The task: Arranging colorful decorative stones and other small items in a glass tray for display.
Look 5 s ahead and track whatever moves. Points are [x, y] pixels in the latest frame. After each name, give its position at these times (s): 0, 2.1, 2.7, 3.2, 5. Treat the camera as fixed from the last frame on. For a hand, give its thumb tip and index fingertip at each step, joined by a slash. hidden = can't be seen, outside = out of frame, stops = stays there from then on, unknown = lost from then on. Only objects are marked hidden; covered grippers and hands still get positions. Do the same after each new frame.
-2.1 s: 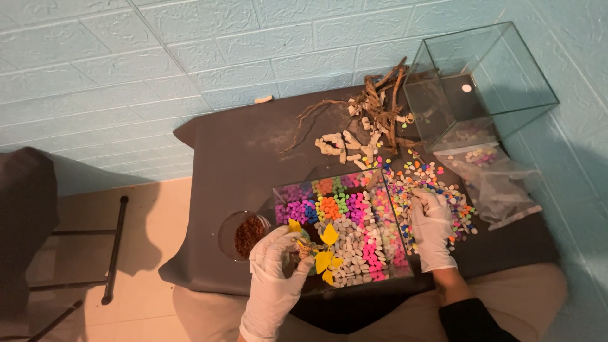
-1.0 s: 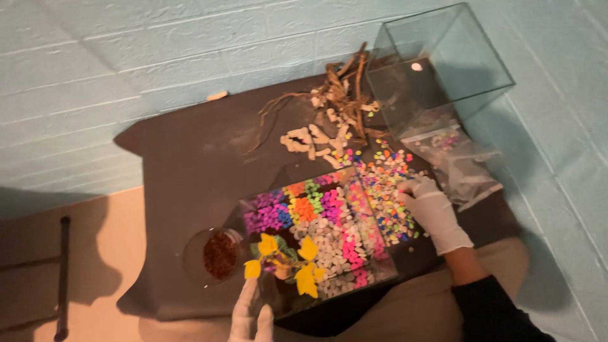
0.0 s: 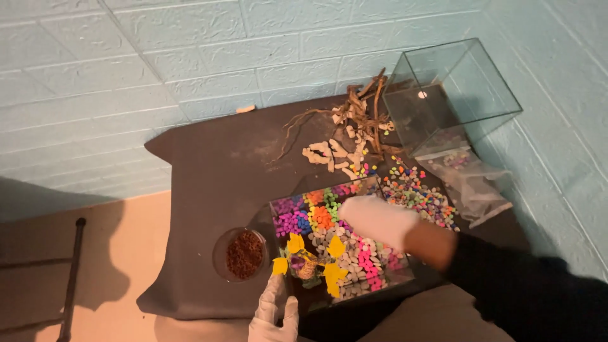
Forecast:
left hand: [291, 301]/[277, 275] [251, 271]/[264, 237] [287, 261]/[269, 233] [292, 261]/[271, 233] [294, 260]/[277, 231]
right hand: [352, 218]/[360, 220] [437, 183]/[434, 182] [385, 227]/[362, 232] [361, 225]/[359, 226] [396, 239]/[386, 213]

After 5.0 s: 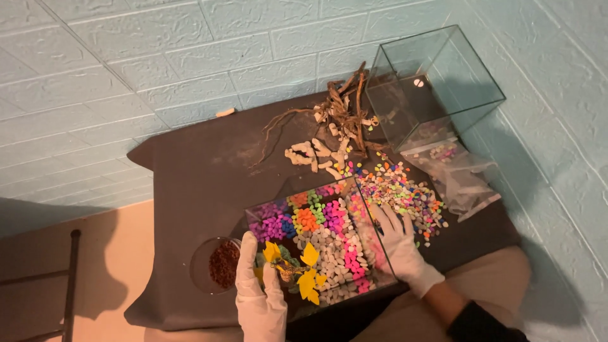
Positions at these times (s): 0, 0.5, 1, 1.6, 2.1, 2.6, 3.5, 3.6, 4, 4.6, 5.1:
right hand: [377, 239]/[366, 212] [396, 200]/[392, 194] [372, 221]/[373, 213] [387, 215]/[387, 217] [381, 220]/[382, 216] [369, 214]/[366, 220] [365, 271]/[344, 270] [359, 260]/[356, 268] [345, 248]/[341, 254] [406, 239]/[404, 226] [399, 217]/[401, 217]

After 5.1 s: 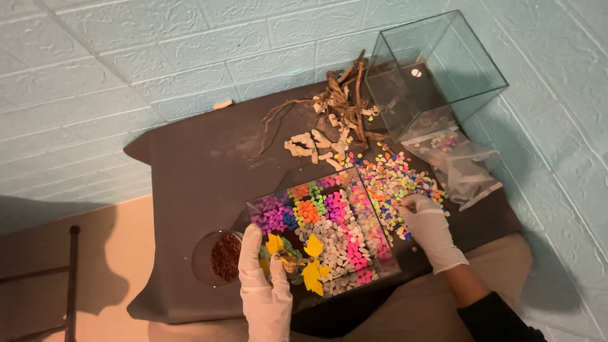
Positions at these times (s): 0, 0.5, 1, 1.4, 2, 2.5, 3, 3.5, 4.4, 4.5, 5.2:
right hand: [401, 208]/[404, 207] [347, 243]/[351, 245] [359, 259]/[335, 258] [351, 248]/[353, 256] [418, 201]/[414, 201] [382, 201]/[376, 194] [381, 196]/[387, 202] [315, 203]/[308, 212] [335, 192]/[324, 193] [346, 183]/[339, 183] [415, 207]/[425, 192]

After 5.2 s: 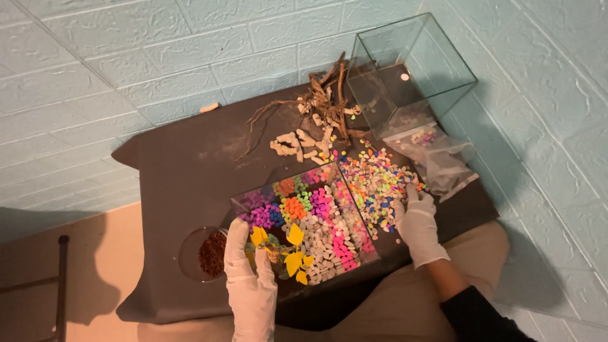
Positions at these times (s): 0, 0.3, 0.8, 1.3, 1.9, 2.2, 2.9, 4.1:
right hand: [398, 201]/[407, 186] [387, 196]/[390, 183] [384, 193]/[386, 198] [391, 195]/[382, 188] [319, 209]/[310, 216] [309, 215]/[306, 210] [308, 198]/[306, 194] [386, 188]/[387, 189]

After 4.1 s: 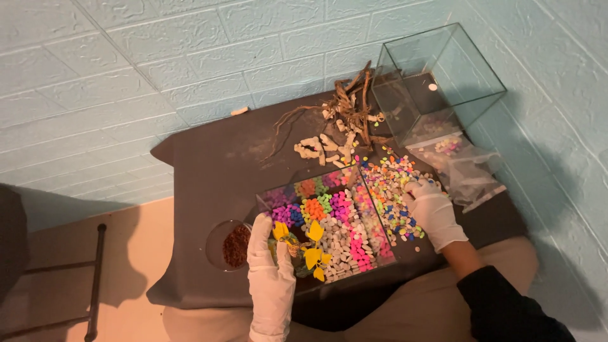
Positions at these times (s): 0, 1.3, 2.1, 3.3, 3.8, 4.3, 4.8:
left hand: [281, 246]/[265, 221] [281, 244]/[264, 221] [285, 243]/[269, 220] [295, 235]/[289, 216] [340, 177]/[339, 175] [328, 212]/[325, 211] [328, 216]/[322, 223]
right hand: [407, 195]/[408, 196] [332, 204]/[320, 202] [357, 171]/[353, 165] [369, 207]/[368, 202] [355, 194]/[367, 168] [396, 191]/[399, 183] [390, 194]/[391, 188]

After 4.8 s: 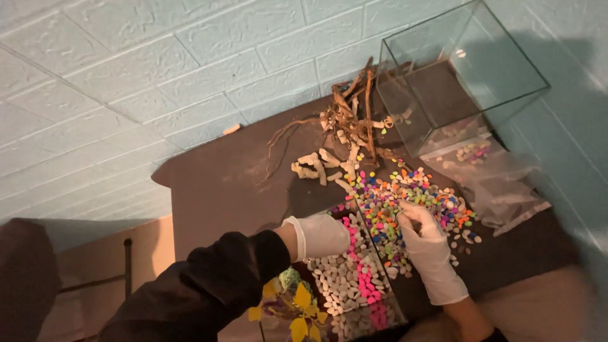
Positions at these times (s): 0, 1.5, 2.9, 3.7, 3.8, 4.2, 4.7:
small green pebble: hidden hidden [392, 209] [403, 204] [415, 198] hidden hidden
left hand: [331, 241]/[325, 249] [341, 245]/[340, 241] [328, 229]/[319, 231] [329, 226]/[319, 230] [330, 225]/[320, 230] [327, 219]/[324, 224] [326, 236]/[339, 228]
right hand: [399, 216]/[400, 210] [390, 236]/[397, 232] [397, 216]/[394, 206] [405, 212]/[408, 199] [418, 208]/[420, 194] [389, 216]/[386, 201] [387, 215]/[388, 211]

